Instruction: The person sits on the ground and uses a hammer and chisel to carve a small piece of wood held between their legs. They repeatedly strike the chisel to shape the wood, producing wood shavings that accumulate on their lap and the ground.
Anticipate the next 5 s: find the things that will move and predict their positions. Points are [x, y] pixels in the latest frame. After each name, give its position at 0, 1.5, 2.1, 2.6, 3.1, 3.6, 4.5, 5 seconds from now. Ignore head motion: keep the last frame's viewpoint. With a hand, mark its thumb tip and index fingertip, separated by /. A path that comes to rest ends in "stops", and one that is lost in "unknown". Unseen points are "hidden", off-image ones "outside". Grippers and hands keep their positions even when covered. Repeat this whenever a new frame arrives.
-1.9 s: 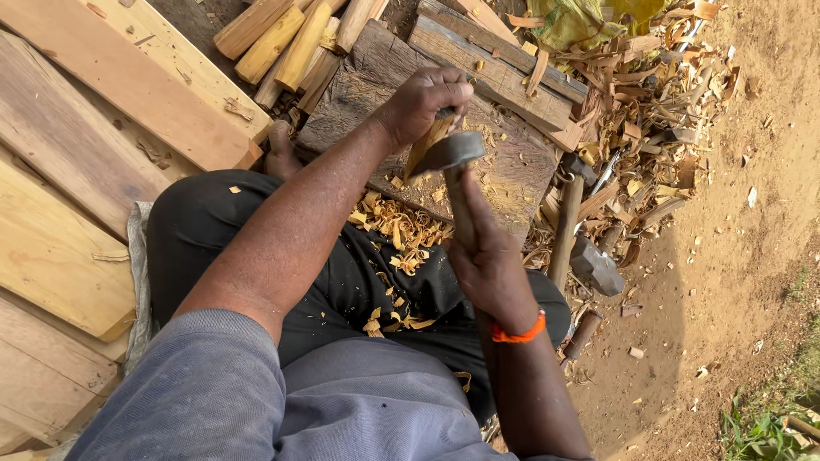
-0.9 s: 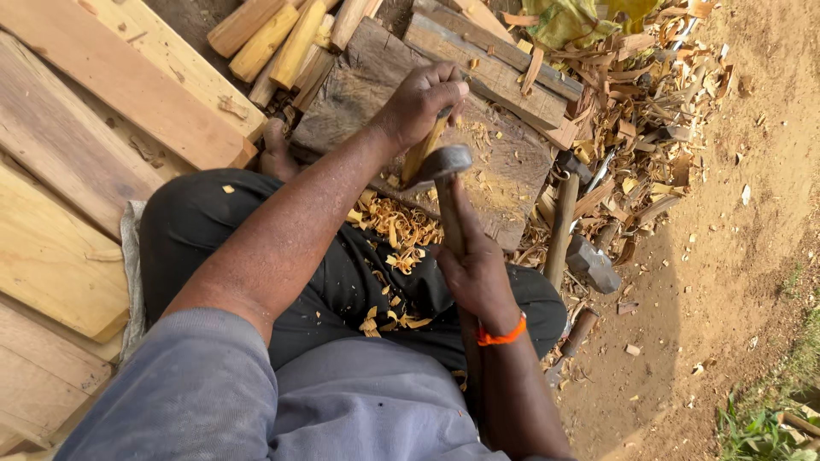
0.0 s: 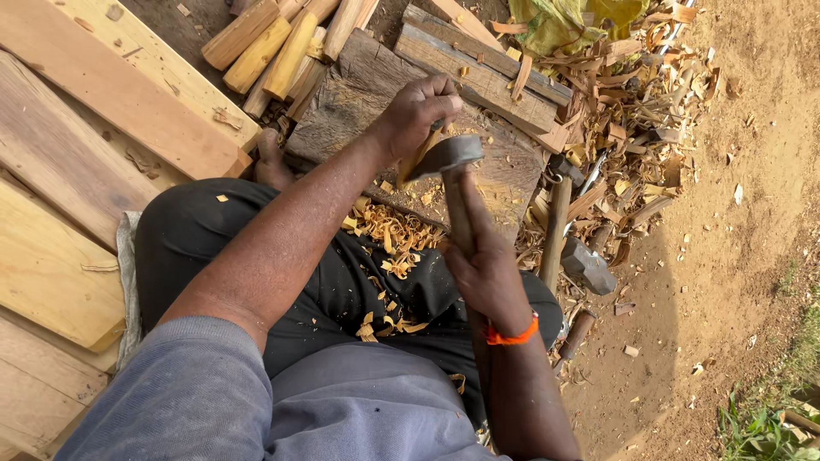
wooden-handled hand adze: [457, 205] [435, 216] [458, 212] [459, 214] [540, 208] [537, 207] [556, 213] [518, 212]
left hand: [453, 104]/[443, 113] [452, 111]/[436, 118] [449, 104]/[433, 113] [438, 79]/[432, 108] [448, 95]/[433, 132] stops
right hand: [448, 248]/[471, 173] [431, 246]/[450, 171] [443, 254]/[471, 185] [443, 256]/[468, 191] [499, 255]/[566, 178] [493, 254]/[559, 169] [508, 259]/[604, 177] [484, 256]/[549, 179]

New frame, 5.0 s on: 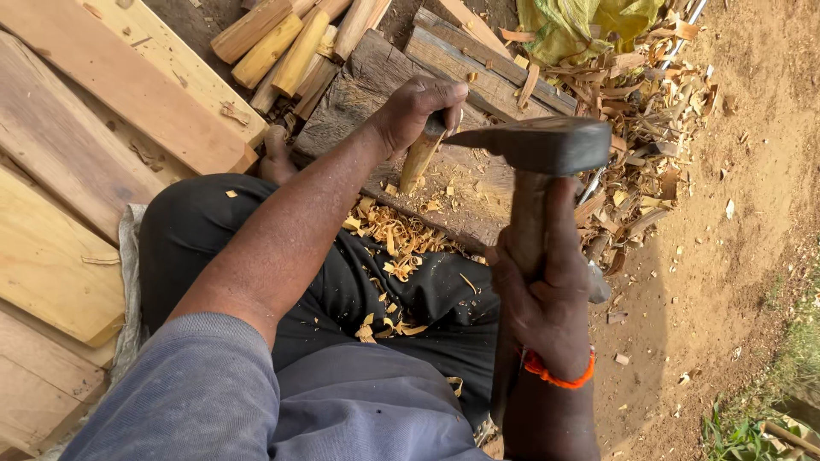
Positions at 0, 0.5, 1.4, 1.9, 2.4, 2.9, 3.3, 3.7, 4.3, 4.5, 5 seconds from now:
wooden-handled hand adze: [530, 215] [505, 207] [490, 211] [475, 205] [449, 209] [451, 210] [469, 212] [501, 229] [523, 263] stops
short yellow wooden handle piece: [420, 155] [417, 148] [410, 142] [415, 145] [415, 141] [414, 140] [409, 148] [387, 127] [430, 157] [433, 154] [440, 193]
left hand: [461, 90]/[444, 124] [456, 81]/[440, 115] [446, 73]/[431, 102] [459, 82]/[437, 95] [457, 79]/[435, 95] [443, 61]/[438, 110] [439, 68]/[430, 115] [426, 63]/[409, 64] [409, 180]/[406, 147] [406, 176]/[410, 142] [426, 227]/[415, 202]
right hand: [494, 258]/[564, 184] [479, 249]/[531, 178] [468, 248]/[515, 182] [457, 246]/[491, 179] [440, 252]/[461, 181] [442, 248]/[463, 176] [457, 256]/[485, 184] [481, 258]/[522, 205] [502, 299]/[514, 237] [509, 293]/[526, 233] [510, 296]/[525, 233]

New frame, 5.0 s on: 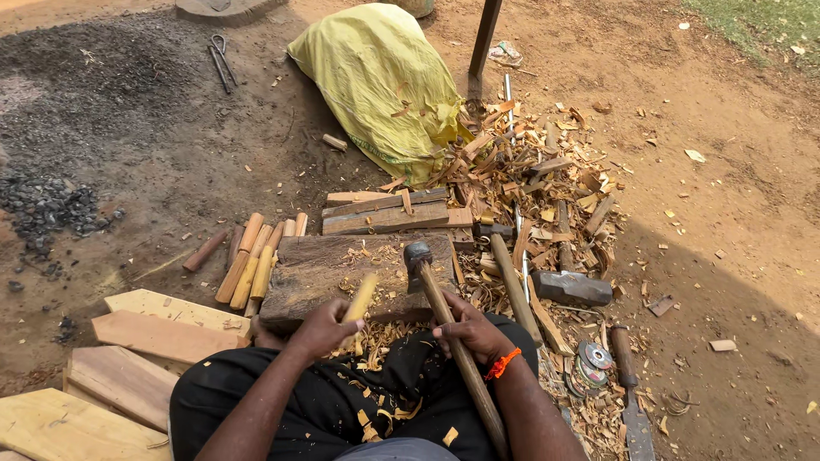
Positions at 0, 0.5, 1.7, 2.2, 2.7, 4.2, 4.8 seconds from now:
wooden-handled hand adze: [441, 307] [437, 294] [437, 290] [431, 293] [426, 294] [364, 244] [354, 270]
short yellow wooden handle piece: [360, 301] [326, 288] [330, 303] [319, 287] [327, 261] [341, 275] [340, 278]
left hand: [361, 326]/[352, 317] [323, 299]/[337, 280] [346, 323]/[327, 295] [288, 270]/[334, 267] [306, 235]/[338, 256] [342, 250]/[343, 258] [343, 248]/[344, 257]
right hand: [437, 335]/[432, 288] [434, 320]/[430, 275] [433, 317]/[431, 274] [429, 322]/[426, 279] [422, 316]/[426, 259] [363, 276]/[357, 216] [362, 300]/[351, 248]

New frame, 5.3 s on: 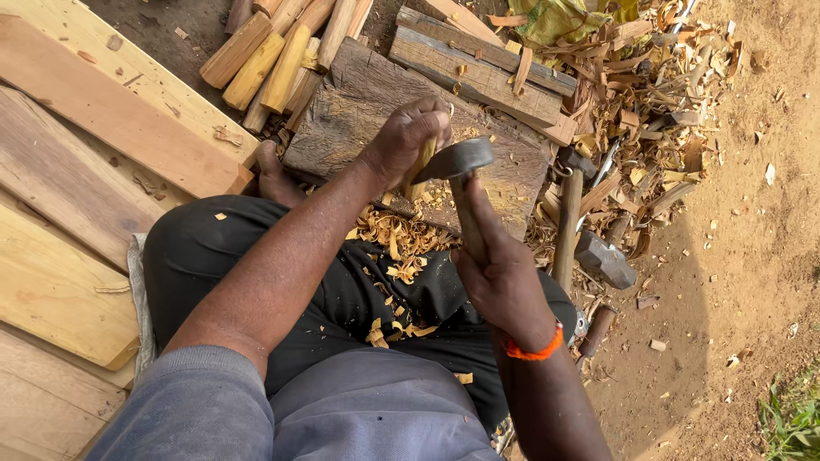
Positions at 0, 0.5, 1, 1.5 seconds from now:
wooden-handled hand adze: [468, 215] [458, 223] [535, 223] [535, 217]
right hand: [459, 253]/[482, 178] [449, 260]/[467, 186] [505, 269]/[558, 192] [489, 256]/[528, 179]

